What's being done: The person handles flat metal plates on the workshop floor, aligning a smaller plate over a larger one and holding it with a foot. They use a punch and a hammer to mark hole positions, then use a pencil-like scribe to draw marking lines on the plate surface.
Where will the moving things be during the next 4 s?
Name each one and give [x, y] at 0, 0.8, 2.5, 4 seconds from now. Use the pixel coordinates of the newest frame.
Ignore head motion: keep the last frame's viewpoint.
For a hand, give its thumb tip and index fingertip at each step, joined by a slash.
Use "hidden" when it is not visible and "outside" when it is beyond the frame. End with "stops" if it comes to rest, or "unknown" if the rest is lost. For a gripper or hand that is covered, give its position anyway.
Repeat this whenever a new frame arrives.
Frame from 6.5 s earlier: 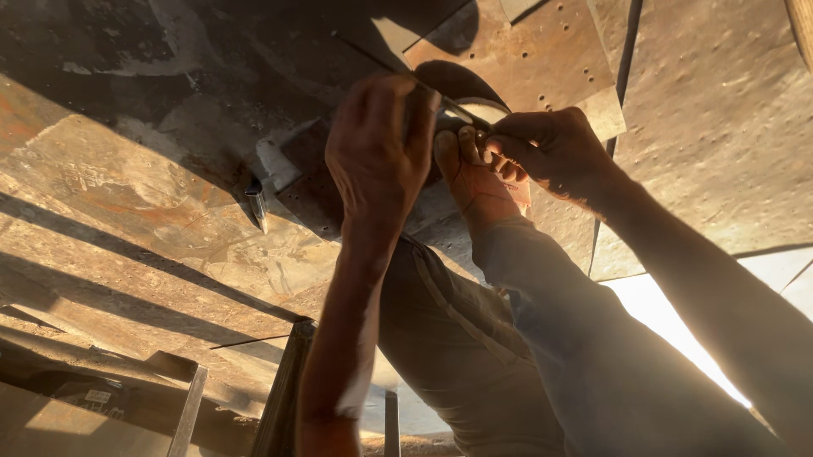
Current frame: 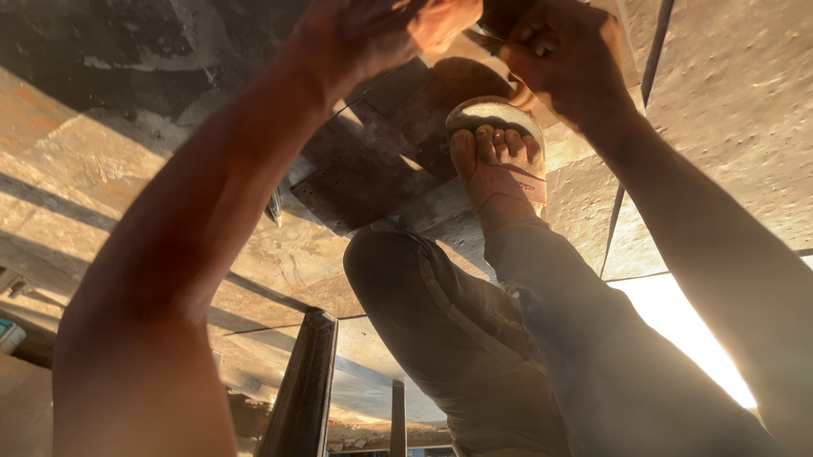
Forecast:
thin pencil-like metal scribe: [483, 38] [548, 54] [554, 57] [362, 169]
short steel center punch: [274, 207] [274, 207] [274, 207] [208, 174]
left hand: [439, 16]/[442, 0] [525, 64]/[518, 49] [532, 60]/[525, 61] [254, 168]/[261, 158]
right hand: [513, 54]/[515, 36] [584, 88]/[591, 96] [585, 86]/[586, 97] unknown

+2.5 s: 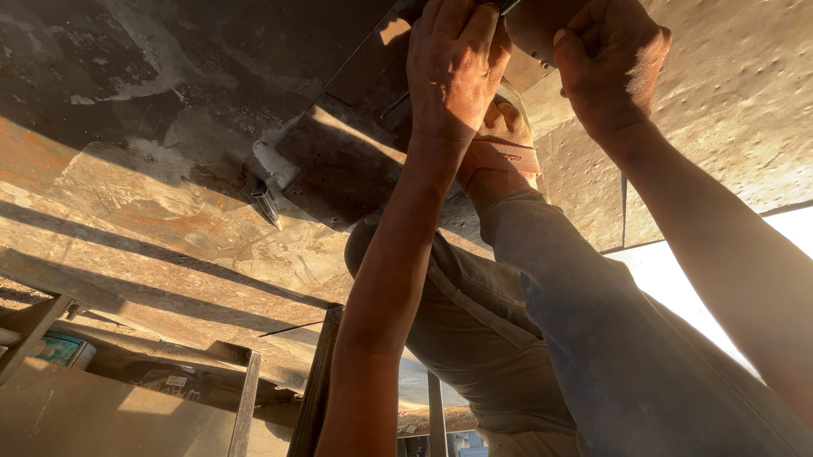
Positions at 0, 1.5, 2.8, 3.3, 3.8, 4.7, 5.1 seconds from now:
thin pencil-like metal scribe: [508, 6] [328, 157] stops
wooden-handled ball-peen hammer: hidden hidden [626, 27] [623, 18] [616, 16] outside [591, 1]
short steel center punch: [266, 207] [196, 188] [518, 24] [508, 17] [508, 11] outside outside
left hand: [500, 16]/[492, 18] [242, 176]/[249, 164] [524, 34]/outside [507, 29]/outside [509, 30]/outside outside outside

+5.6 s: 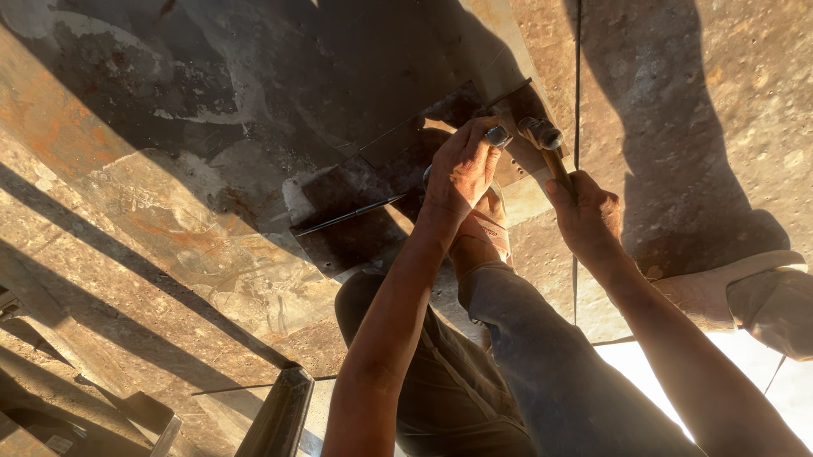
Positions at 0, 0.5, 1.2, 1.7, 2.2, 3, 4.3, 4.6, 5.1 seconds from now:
wooden-handled ball-peen hammer: [554, 161] [570, 155] [589, 165] [601, 147] [568, 159] [569, 186] [755, 215] [793, 250] [618, 162]
short steel center punch: [495, 136] [499, 140] [490, 134] [430, 124] [429, 132] [450, 133] [542, 128] [546, 133] [480, 106]
left hand: [502, 141]/[499, 125] [504, 143]/[500, 127] [493, 139]/[488, 122] [449, 122]/[450, 116] [443, 132]/[441, 125] [466, 137]/[465, 125] [537, 132]/[536, 118] [537, 137]/[537, 123] [489, 127]/[490, 107]
right hand: [547, 185]/[560, 201] [575, 182]/[577, 203] [588, 192]/[598, 211] [580, 175]/[589, 196] [559, 183]/[566, 200] [566, 211]/[582, 227] [714, 245]/[679, 250] [710, 256]/[666, 264] [590, 195]/[601, 208]

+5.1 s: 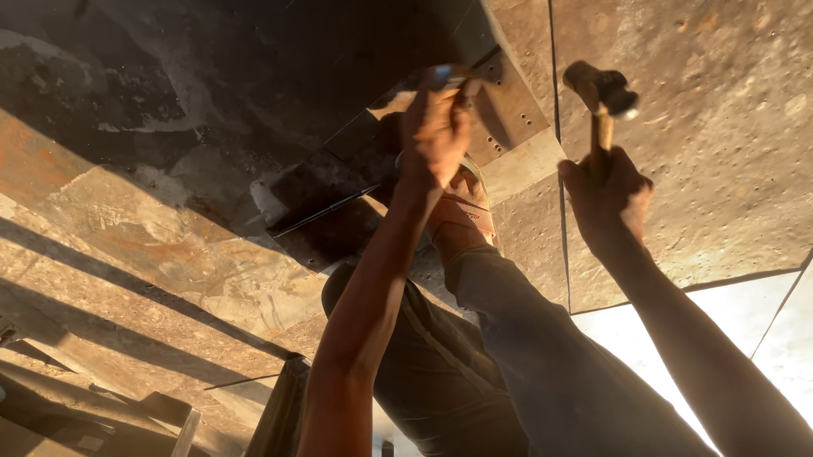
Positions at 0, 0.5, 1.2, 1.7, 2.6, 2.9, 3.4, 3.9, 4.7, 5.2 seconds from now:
wooden-handled ball-peen hammer: [601, 124] [581, 64] [609, 63] [448, 180] [424, 195] [418, 201] [408, 209] [417, 312] [376, 177] [381, 185]
short steel center punch: [447, 79] [272, 274] [281, 264] [305, 290] [312, 279] [310, 279] [316, 276] [337, 267] [296, 274] [283, 299]
left hand: [460, 101]/[458, 79] [282, 259]/[284, 260] [305, 243]/[303, 248] [332, 260]/[331, 254] [343, 250]/[337, 245] [343, 249]/[337, 245] [349, 243]/[337, 241] [365, 235]/[345, 236] [329, 244]/[325, 238] [307, 272]/[314, 265]
right hand: [572, 161]/[585, 174] [574, 122]/[585, 116] [591, 103]/[598, 98] [463, 199]/[477, 184] [441, 212]/[460, 195] [433, 217]/[451, 200] [423, 224]/[446, 206] [410, 289]/[413, 268] [388, 192]/[423, 176] [390, 200]/[429, 187]

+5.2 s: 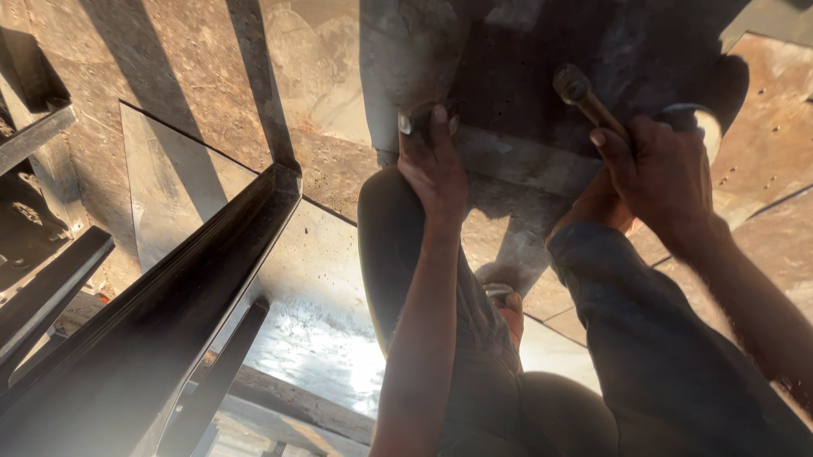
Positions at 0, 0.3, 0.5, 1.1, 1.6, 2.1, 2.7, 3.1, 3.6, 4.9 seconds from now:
wooden-handled ball-peen hammer: [594, 110] [597, 109] [593, 109] [563, 158] [615, 149] [642, 123] [683, 146] hidden hidden hidden
short steel center punch: [419, 119] [421, 118] [431, 116] [442, 120] [484, 60] [524, 49] [548, 66] [429, 129] [409, 160] [409, 160]
left hand: [434, 111]/[434, 108] [439, 110]/[442, 104] [452, 111]/[445, 104] [461, 110]/[450, 103] [512, 62]/[509, 49] [549, 54]/[545, 37] [551, 66]/[553, 40] [444, 123]/[428, 114] outside [605, 118]/[621, 40]
right hand: [595, 133]/[631, 157] [597, 133]/[630, 158] [590, 132]/[618, 151] [572, 181]/[602, 185] [618, 175]/[643, 195] [650, 151]/[658, 164] [699, 154]/[690, 153] outside [738, 28]/[710, 26] outside

